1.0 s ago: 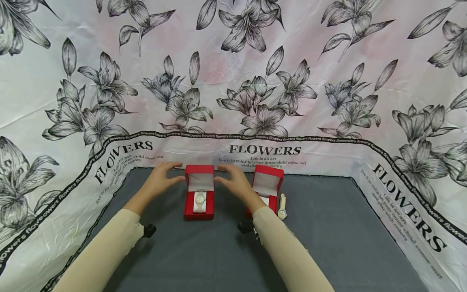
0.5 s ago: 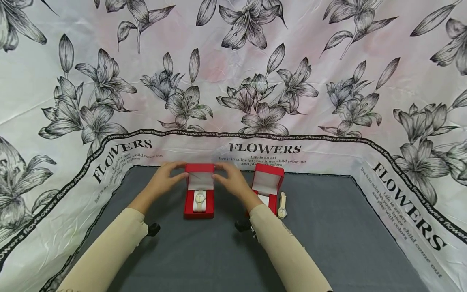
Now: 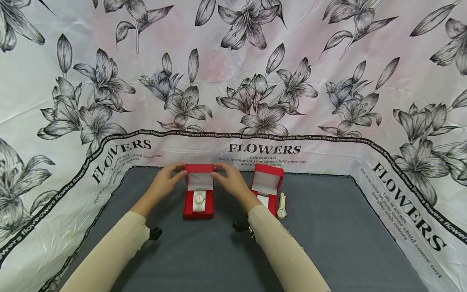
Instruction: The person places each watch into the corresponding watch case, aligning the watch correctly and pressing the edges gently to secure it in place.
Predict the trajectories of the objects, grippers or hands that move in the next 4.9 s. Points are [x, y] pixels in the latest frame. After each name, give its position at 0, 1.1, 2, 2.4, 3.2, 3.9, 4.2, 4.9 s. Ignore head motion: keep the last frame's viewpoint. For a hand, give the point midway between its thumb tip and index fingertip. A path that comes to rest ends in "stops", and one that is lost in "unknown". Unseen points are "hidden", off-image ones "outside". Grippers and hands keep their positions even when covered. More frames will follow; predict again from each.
left hand: [192, 167] [191, 173] [190, 177] [191, 179] [190, 182] [191, 185] stops
right hand: [216, 169] [216, 173] [216, 178] [216, 179] [216, 182] [216, 184] stops

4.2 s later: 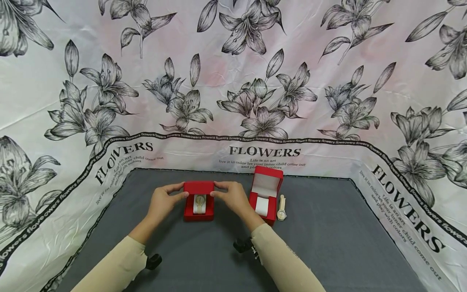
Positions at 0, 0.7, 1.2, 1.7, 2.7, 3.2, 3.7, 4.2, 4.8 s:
left hand: [191, 188] [191, 189] [191, 190] [192, 192] [191, 195] [191, 197] [191, 199] [191, 201] [191, 205]
right hand: [216, 186] [216, 189] [217, 189] [216, 191] [216, 194] [216, 198] [216, 198] [215, 201] [215, 204]

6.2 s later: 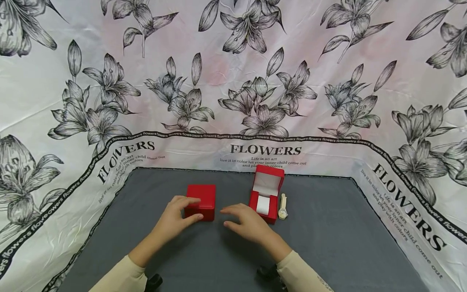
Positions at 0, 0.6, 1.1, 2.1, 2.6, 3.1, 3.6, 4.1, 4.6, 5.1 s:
left hand: [205, 208] [227, 213] [245, 213] [264, 206] [265, 201] stops
right hand: [226, 217] [245, 218] [261, 217] [284, 212] [290, 210] [290, 208] [289, 208] [289, 208] [287, 206] [287, 204]

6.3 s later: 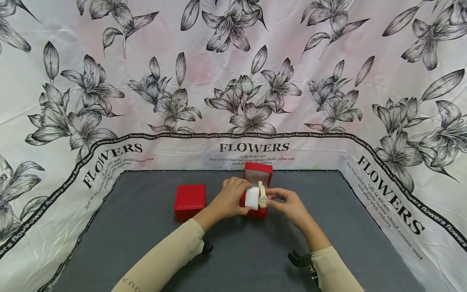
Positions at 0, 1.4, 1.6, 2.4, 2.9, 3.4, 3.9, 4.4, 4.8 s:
cream strap wristwatch: [263, 198] [246, 203] [243, 200] [238, 196] [238, 196] [237, 194] [238, 194] [235, 194] [235, 200]
white watch cushion: [252, 199] [240, 208] [238, 206] [234, 202] [233, 202] [232, 200] [232, 199] [230, 197] [230, 202]
left hand: [255, 197] [244, 206] [241, 204] [237, 201] [236, 202] [234, 201] [233, 199] [231, 198] [229, 202]
right hand: [268, 196] [254, 200] [252, 199] [248, 207] [247, 207] [247, 206] [247, 204] [244, 205] [243, 201]

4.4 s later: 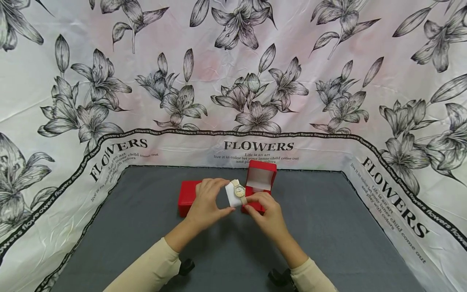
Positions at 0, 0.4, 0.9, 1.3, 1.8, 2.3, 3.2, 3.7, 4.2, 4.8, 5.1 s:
cream strap wristwatch: [239, 191] [239, 197] [239, 200] [239, 201] [237, 202] [239, 205] [237, 204] [236, 204] [235, 201] stops
white watch cushion: [234, 195] [234, 199] [234, 202] [234, 202] [233, 203] [236, 206] [235, 205] [236, 205] [234, 202] stops
left hand: [236, 195] [234, 199] [234, 201] [234, 202] [234, 203] [236, 206] [237, 205] [237, 204] [235, 203] stops
right hand: [249, 202] [248, 199] [246, 201] [245, 202] [244, 203] [245, 205] [243, 204] [242, 204] [241, 203] [238, 201] [237, 200]

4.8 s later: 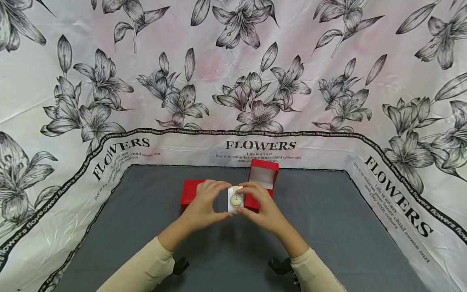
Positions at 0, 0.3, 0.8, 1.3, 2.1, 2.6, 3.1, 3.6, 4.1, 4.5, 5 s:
cream strap wristwatch: [236, 200] [235, 199] [235, 201] [235, 200] [235, 201] [241, 200] [247, 198] [252, 198] [256, 195] stops
white watch cushion: [235, 200] [235, 199] [234, 200] [234, 200] [235, 201] [241, 200] [246, 199] [251, 198] [256, 195] stops
left hand: [236, 200] [235, 200] [235, 200] [235, 200] [236, 201] [241, 200] [246, 198] [252, 196] [256, 194] [257, 192] [259, 191]
right hand: [241, 201] [240, 200] [240, 201] [240, 199] [245, 200] [250, 199] [255, 198] [260, 198] [265, 196] stops

